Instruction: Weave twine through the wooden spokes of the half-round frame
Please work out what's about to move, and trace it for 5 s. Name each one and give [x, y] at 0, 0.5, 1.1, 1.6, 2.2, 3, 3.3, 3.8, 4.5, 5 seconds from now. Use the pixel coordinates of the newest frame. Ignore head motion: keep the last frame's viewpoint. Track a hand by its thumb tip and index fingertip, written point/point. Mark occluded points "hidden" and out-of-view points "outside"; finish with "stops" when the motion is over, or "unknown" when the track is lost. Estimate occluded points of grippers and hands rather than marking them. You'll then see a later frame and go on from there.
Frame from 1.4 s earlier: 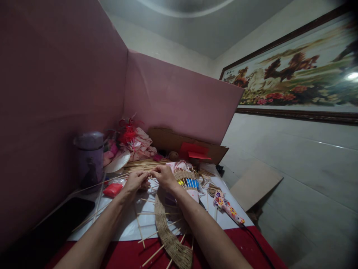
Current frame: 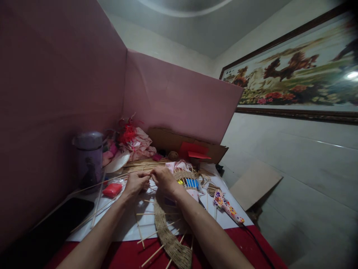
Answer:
left hand: [154, 176]/[152, 177] [153, 175]/[151, 176] [154, 175]/[152, 177] [154, 175]/[152, 175] [153, 174]/[150, 179] [152, 174]/[151, 178] [147, 177]/[150, 172] [148, 176]/[147, 169] [145, 172]/[144, 168] [143, 175]/[143, 173]
right hand: [152, 174]/[150, 176] [153, 173]/[151, 174] [154, 174]/[151, 176] [159, 169]/[157, 171] [155, 174]/[153, 176] [158, 169]/[155, 170] [153, 174]/[152, 176] [157, 170]/[155, 172] [159, 168]/[157, 170] [189, 252]/[185, 248]

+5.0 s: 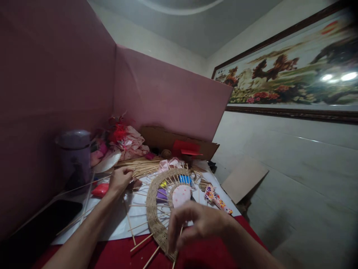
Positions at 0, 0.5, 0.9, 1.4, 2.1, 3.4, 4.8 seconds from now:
half-round twine-woven frame with wooden spokes: [166, 203] [166, 203] [166, 203] [162, 200] [170, 191] [175, 188] [178, 187]
right hand: [176, 243]/[173, 240] [190, 212]/[187, 217] [185, 188]/[190, 183] [180, 180]/[182, 180] [187, 173]/[186, 173] [193, 172]/[193, 172] [195, 172]/[193, 172]

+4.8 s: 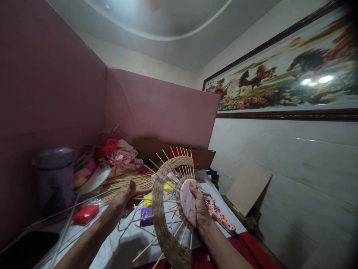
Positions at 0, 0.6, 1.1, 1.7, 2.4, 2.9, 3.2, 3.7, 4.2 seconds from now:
half-round twine-woven frame with wooden spokes: [172, 203] [174, 201] [174, 201] [174, 200] [178, 196] [179, 197] [179, 199] [181, 196] [183, 191]
left hand: [133, 181]/[148, 194] [147, 189]/[146, 203] [147, 194]/[145, 201] [150, 201]/[148, 206] [152, 203]/[159, 204] [153, 203]/[158, 202] [156, 202]/[158, 201] [161, 205]/[163, 200] [156, 203]/[157, 207]
right hand: [190, 184]/[188, 184] [192, 182]/[192, 181] [192, 182]/[192, 182] [192, 182]/[193, 182] [196, 181]/[195, 180] [196, 182]/[194, 181] [195, 182]/[191, 182] [196, 182]/[193, 182] [201, 180]/[200, 181]

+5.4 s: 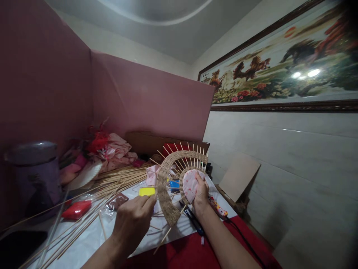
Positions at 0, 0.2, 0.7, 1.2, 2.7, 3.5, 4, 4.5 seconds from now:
half-round twine-woven frame with wooden spokes: [179, 182] [180, 181] [183, 179] [185, 178] [190, 172] [181, 179] [171, 188] [174, 185]

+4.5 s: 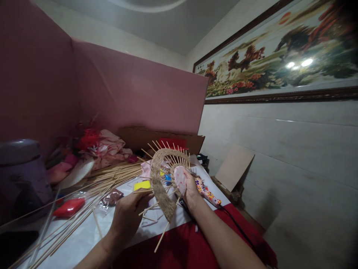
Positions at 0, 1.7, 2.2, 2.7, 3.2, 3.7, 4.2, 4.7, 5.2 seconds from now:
half-round twine-woven frame with wooden spokes: [169, 179] hidden [157, 185] [155, 191] [155, 189] [158, 186] stops
left hand: [150, 195]/[153, 193] [137, 196]/[140, 201] [131, 197]/[133, 203] [135, 195]/[139, 193] [131, 186]/[133, 186] [140, 196]/[139, 200] [137, 195]/[140, 199] [120, 174]/[120, 179] outside

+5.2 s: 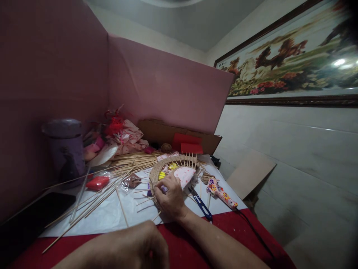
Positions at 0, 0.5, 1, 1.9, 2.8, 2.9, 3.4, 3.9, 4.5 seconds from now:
left hand: [148, 267]/outside [152, 186]/[154, 190] [153, 185]/[154, 185] [149, 187]/[152, 189] [134, 169]/[135, 171] [141, 175]/[140, 179] [150, 186]/[156, 186] [149, 189]/[153, 194] [133, 172]/[135, 173]

